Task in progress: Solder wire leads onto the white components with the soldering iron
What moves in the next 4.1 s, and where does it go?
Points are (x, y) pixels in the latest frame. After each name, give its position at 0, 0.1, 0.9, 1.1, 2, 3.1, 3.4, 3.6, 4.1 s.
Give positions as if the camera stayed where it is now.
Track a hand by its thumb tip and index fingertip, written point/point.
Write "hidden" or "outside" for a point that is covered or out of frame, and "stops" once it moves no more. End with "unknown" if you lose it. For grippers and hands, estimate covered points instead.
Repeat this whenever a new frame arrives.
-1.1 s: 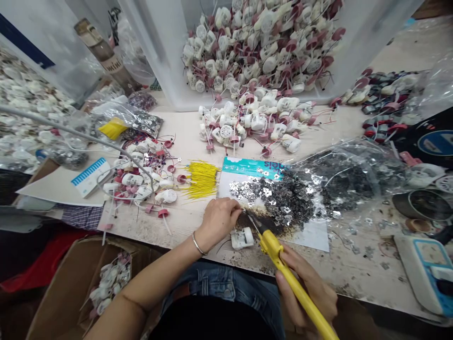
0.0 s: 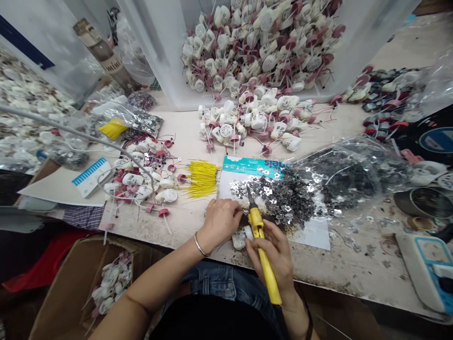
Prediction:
yellow soldering iron: (260, 239) (265, 240) (304, 256) (311, 259) (306, 253) (303, 262) (297, 276) (290, 272) (290, 275)
left hand: (240, 212)/(239, 215) (236, 212)/(236, 215) (264, 201)/(262, 205) (262, 205)/(261, 211) (266, 220)/(262, 216) (252, 206)/(248, 212) (247, 220)/(246, 224) stops
right hand: (253, 243)/(255, 245) (254, 242)/(255, 244) (288, 251)/(290, 259) (296, 254)/(298, 264) (291, 248)/(293, 256) (294, 268)/(309, 261) (301, 293)/(305, 279) (295, 287)/(293, 272) (295, 289)/(293, 274)

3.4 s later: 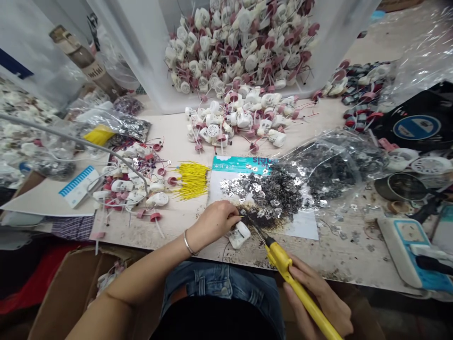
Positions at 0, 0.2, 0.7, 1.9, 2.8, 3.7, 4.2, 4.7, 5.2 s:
yellow soldering iron: (285, 267) (278, 265) (279, 267) hidden (253, 233) (259, 261) (262, 288) (250, 263) (240, 244)
white plastic component with wires: (239, 235) (239, 235) (240, 237) (240, 238) (232, 227) (229, 233) (230, 233) (229, 234) (219, 244)
left hand: (238, 217)/(237, 221) (239, 216)/(237, 218) (238, 216)/(238, 221) (235, 221)/(235, 226) (222, 249)/(229, 248) (221, 239)/(224, 241) (222, 240)/(226, 243) (223, 239)/(226, 246) (227, 260)/(226, 222)
right hand: (290, 284)/(291, 270) (284, 278)/(281, 264) (285, 280)/(280, 266) unknown

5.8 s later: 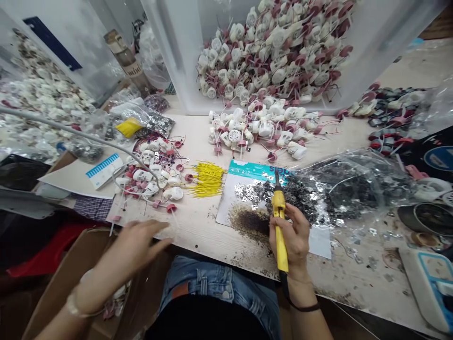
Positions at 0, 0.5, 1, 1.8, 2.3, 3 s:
yellow soldering iron: (280, 225) (301, 249) (269, 226) (288, 245) (287, 223) (272, 233)
white plastic component with wires: (213, 138) (213, 138) (213, 138) (202, 131) (260, 216) (247, 228)
left hand: (167, 239)/(167, 228) (267, 209)/(264, 216) (246, 221)/(246, 220) (207, 134)/(204, 124) (245, 224)/(258, 235) (230, 235)/(230, 237)
right hand: (274, 220)/(271, 220) (286, 239)/(289, 249) (267, 227)/(259, 219) (277, 247)/(278, 254) (266, 222)/(280, 226) (255, 229)/(261, 232)

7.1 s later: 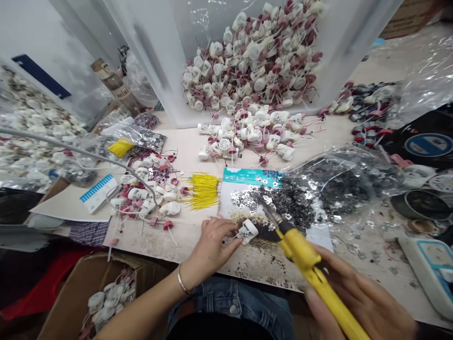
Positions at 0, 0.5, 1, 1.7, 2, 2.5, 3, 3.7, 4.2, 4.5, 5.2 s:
yellow soldering iron: hidden (268, 245) (271, 247) (276, 253) (269, 250) (274, 257) (274, 259) (272, 260) (255, 245) (272, 247) (288, 257)
white plastic component with wires: (247, 230) (248, 236) (242, 239) (242, 239) (242, 239) (241, 233) (238, 236) (238, 239) (238, 240) (243, 239) (242, 239)
left hand: (240, 239)/(241, 232) (244, 220)/(247, 222) (236, 219)/(236, 221) (229, 220)/(228, 223) (237, 213)/(237, 216) (228, 220)/(229, 222) (229, 218)/(230, 221) (229, 217)/(230, 221) (231, 218)/(231, 221) (234, 217)/(236, 219) (233, 212)/(233, 212)

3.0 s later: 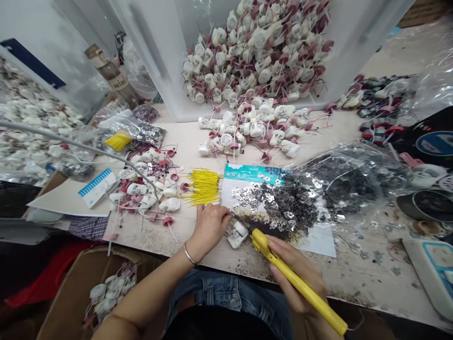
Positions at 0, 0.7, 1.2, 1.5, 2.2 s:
yellow soldering iron: (275, 259) (272, 259) (255, 244) (273, 246) (289, 257)
left hand: (229, 216)/(230, 218) (229, 214)/(230, 218) (230, 216)/(231, 219) (234, 215)/(236, 216) (233, 210)/(233, 209)
right hand: (274, 264)/(270, 245) (273, 263)/(262, 246) (250, 245)/(249, 249) (264, 247)/(264, 251) (286, 260)/(286, 243)

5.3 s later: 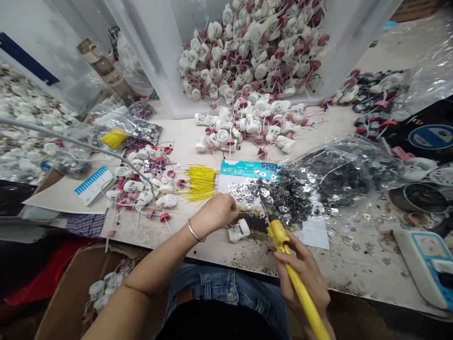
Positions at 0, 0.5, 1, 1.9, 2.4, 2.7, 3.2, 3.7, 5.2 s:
yellow soldering iron: (286, 254) (254, 237) (269, 233) (266, 232) (261, 228) (256, 232) (252, 242) (273, 254) (271, 249)
white plastic component with wires: (239, 230) (236, 231) (243, 235) (240, 225) (236, 220) (237, 222) (237, 228) (238, 223) (240, 223)
left hand: (234, 213)/(234, 219) (234, 204)/(239, 204) (224, 226)/(224, 226) (217, 223)/(217, 228) (215, 231)/(216, 229) (233, 227)/(232, 230) (234, 234)/(236, 235) (230, 233)/(234, 233) (232, 230)/(235, 233)
right hand: (276, 259)/(274, 255) (245, 238)/(247, 241) (253, 230)/(264, 236) (248, 224)/(256, 230) (246, 220)/(251, 223) (237, 230)/(245, 234) (244, 239)/(244, 247) (265, 253)/(271, 245) (263, 251)/(263, 252)

